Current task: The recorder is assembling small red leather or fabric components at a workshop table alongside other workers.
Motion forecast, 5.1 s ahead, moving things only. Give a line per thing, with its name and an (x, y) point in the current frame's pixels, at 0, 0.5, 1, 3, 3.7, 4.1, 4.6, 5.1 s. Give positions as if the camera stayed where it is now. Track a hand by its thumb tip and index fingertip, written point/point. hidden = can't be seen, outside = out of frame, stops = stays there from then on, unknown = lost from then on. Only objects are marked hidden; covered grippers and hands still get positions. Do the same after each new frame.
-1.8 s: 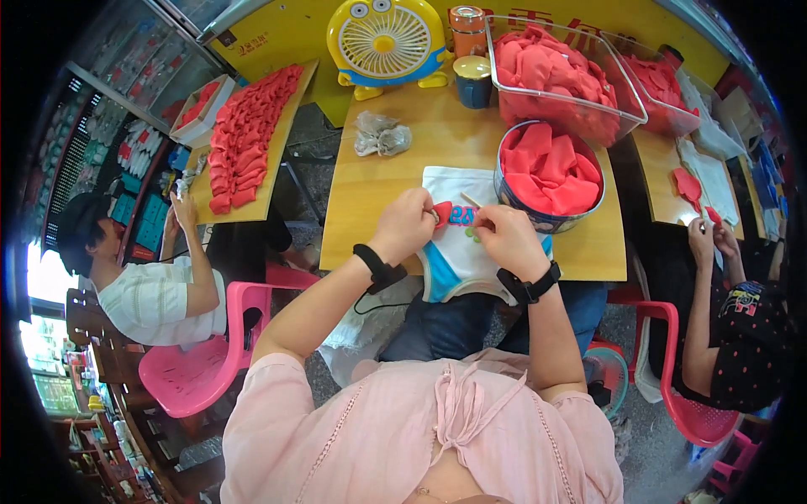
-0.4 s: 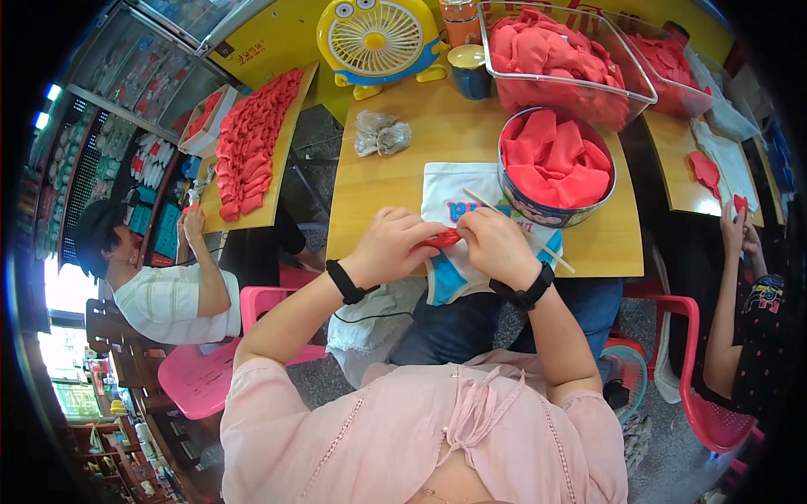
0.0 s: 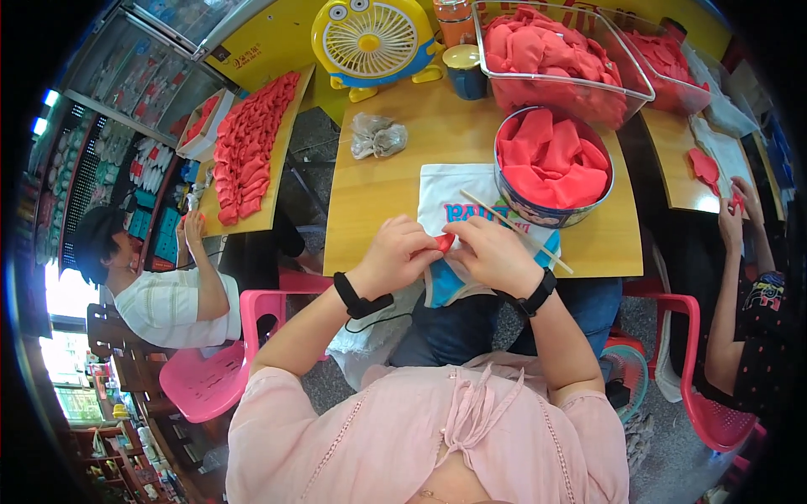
stuffed red fabric piece: (444, 242) (442, 242) (458, 240) (487, 235) hidden hidden hidden hidden
small clear bag of grey-brown filling: (390, 141) (390, 141) (390, 141) (390, 141) (396, 148) (400, 152) (421, 169) (464, 221)
left hand: (437, 258)/(435, 250) (444, 256)/(423, 249) (449, 242)/(444, 248) (486, 234)/(491, 228) (446, 101)/(440, 99) (399, 156)/(396, 148) (424, 181)/(421, 163) (469, 218)/(467, 202)
right hand: (457, 248)/(457, 236) (464, 240)/(467, 231) (477, 218)/(475, 214) (497, 203)/(490, 202) (486, 211)/(486, 198) (465, 233)/(463, 224) (463, 228)/(463, 212) (486, 209)/(480, 215)

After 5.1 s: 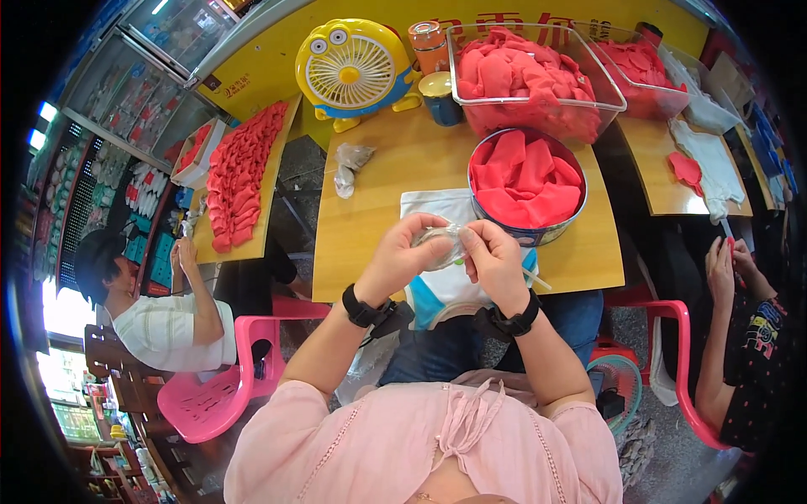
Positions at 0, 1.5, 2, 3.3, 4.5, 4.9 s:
small clear bag of grey-brown filling: (440, 246) (444, 247) (441, 271) (447, 269) (433, 275) (441, 252)
flat red fabric pouch: hidden hidden hidden (450, 225) (415, 220) (442, 220)
left hand: (446, 243)/(445, 226) (437, 219)/(422, 206) (492, 197)/(477, 185) (428, 212)/(431, 218) (411, 225)/(411, 222) (424, 236)/(431, 229)
right hand: (463, 232)/(458, 239) (442, 258)/(441, 241) (432, 281)/(432, 260) (449, 243)/(445, 235) (441, 278)/(442, 266) (442, 256)/(437, 243)

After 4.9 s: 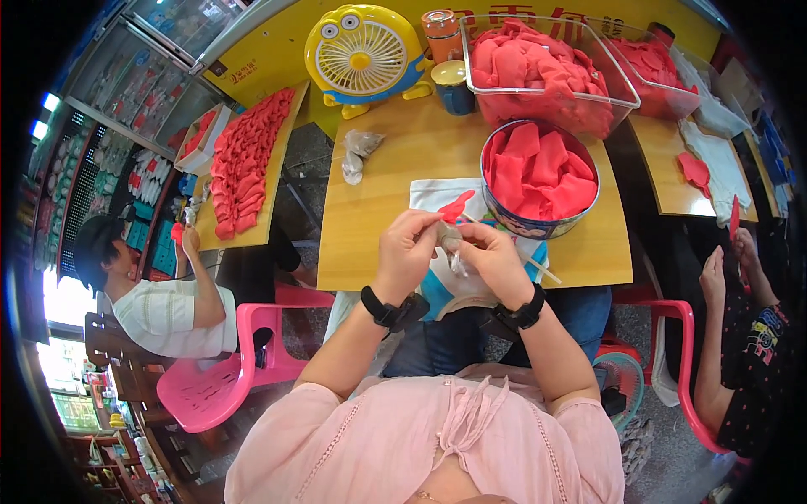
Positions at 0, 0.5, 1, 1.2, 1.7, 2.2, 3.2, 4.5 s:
left hand: (434, 225)/(441, 218) (441, 231)/(441, 228) (440, 230)/(442, 229) (443, 232)/(443, 231) (446, 237)/(444, 226) (445, 249)/(450, 231) (445, 227)/(439, 218) (437, 223)/(443, 224)
right hand: (452, 246)/(447, 232) (460, 242)/(459, 233) (460, 245)/(461, 237) (461, 248)/(462, 240) (467, 230)/(469, 226) (473, 233)/(472, 225) (455, 242)/(455, 241) (453, 241)/(452, 239)

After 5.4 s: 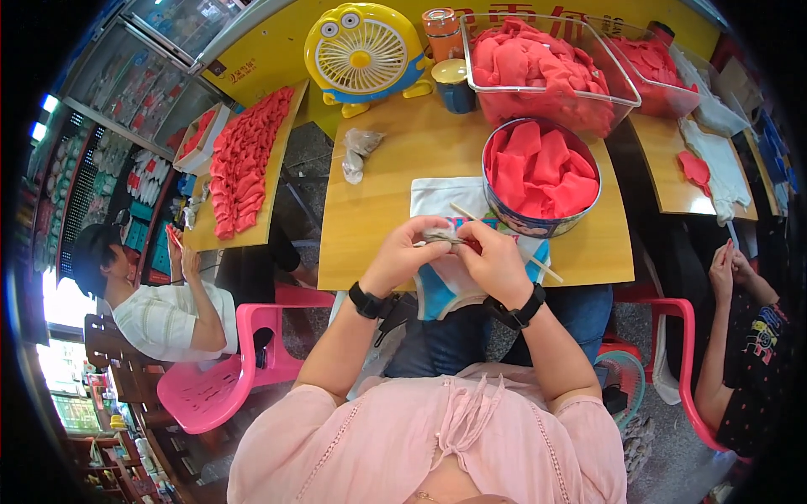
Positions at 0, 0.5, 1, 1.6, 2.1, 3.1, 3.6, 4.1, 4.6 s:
small clear bag of grey-brown filling: (440, 237) (447, 241) (459, 242) (455, 253) (461, 256) (465, 245) (459, 253) (451, 254) (449, 251)
flat red fabric pouch: (469, 244) (475, 253) (462, 261) (440, 255) (444, 256) (451, 245) (451, 237) (452, 226) (454, 219)
left hand: (445, 245)/(447, 222) (448, 253)/(450, 221) (437, 251)/(438, 241) (435, 240)/(437, 241) (439, 243)/(437, 239) (454, 250)/(447, 250) (443, 242)/(443, 246) (435, 231)/(439, 231) (431, 226)/(440, 220)
right hand: (460, 246)/(461, 234) (463, 254)/(458, 236) (462, 250)/(464, 234) (457, 256)/(455, 238) (458, 260)/(462, 254) (466, 238)/(467, 236) (460, 250)/(461, 248) (452, 246)/(455, 246) (455, 243)/(456, 227)

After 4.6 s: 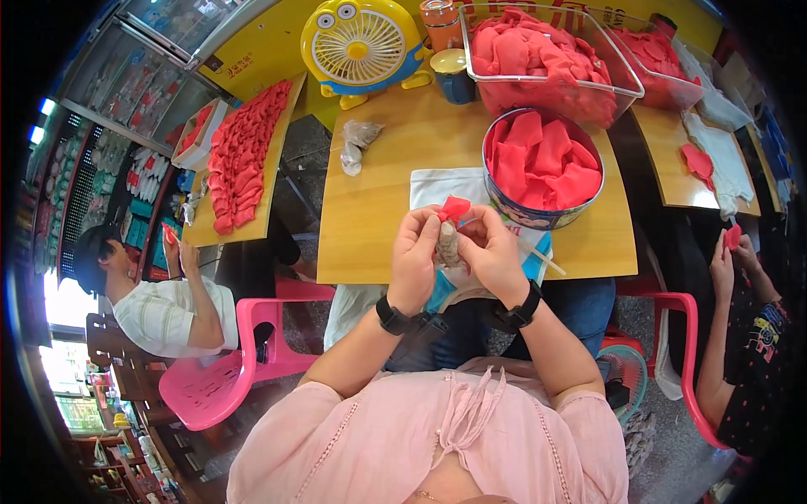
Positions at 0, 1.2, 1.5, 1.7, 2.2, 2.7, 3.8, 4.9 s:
small clear bag of grey-brown filling: (449, 243) (461, 255) (462, 251) (466, 248) (459, 253) hidden (429, 245) (439, 251)
flat red fabric pouch: (454, 210) (455, 222) (454, 219) (453, 218) (460, 228) (439, 235) (421, 231) (427, 237)
left hand: (431, 217)/(440, 212) (449, 239)/(450, 235) (447, 230)/(446, 224) (448, 225)/(444, 223) (449, 234)/(447, 234) (432, 241)/(433, 244) (418, 236)/(417, 220) (412, 234)/(412, 229)
right hand: (456, 235)/(457, 218) (461, 248)/(462, 239) (470, 240)/(463, 230) (471, 242)/(463, 230) (468, 251)/(465, 243) (446, 247)/(446, 238) (436, 247)/(434, 240) (437, 261)/(443, 238)

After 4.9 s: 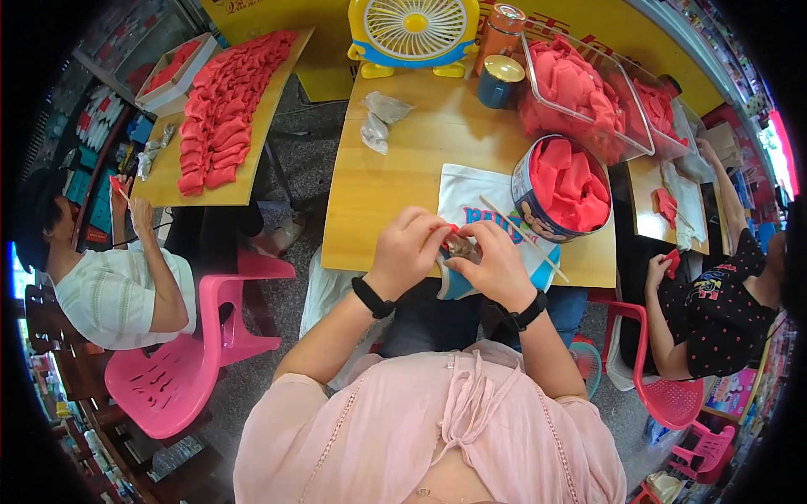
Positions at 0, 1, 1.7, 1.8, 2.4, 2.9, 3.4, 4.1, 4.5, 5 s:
small clear bag of grey-brown filling: (459, 247) hidden (452, 222) (450, 222) (440, 223) (475, 221) (471, 235) stops
flat red fabric pouch: (451, 232) (448, 227) (439, 223) (438, 220) (429, 214) (459, 217) stops
left hand: (441, 227)/(439, 221) (442, 233)/(437, 231) (435, 230)/(431, 227) (435, 227)/(430, 224) (427, 219)/(422, 218) (446, 229)/(441, 224) (450, 239)/(444, 238) stops
right hand: (456, 256)/(465, 235) (452, 228)/(460, 217) (449, 225)/(456, 217) (448, 225)/(458, 215) (445, 225)/(444, 217) (467, 221)/(473, 206) (466, 240)/(471, 223) (465, 227)/(472, 220) (469, 229)/(473, 221) (469, 233)/(471, 228)

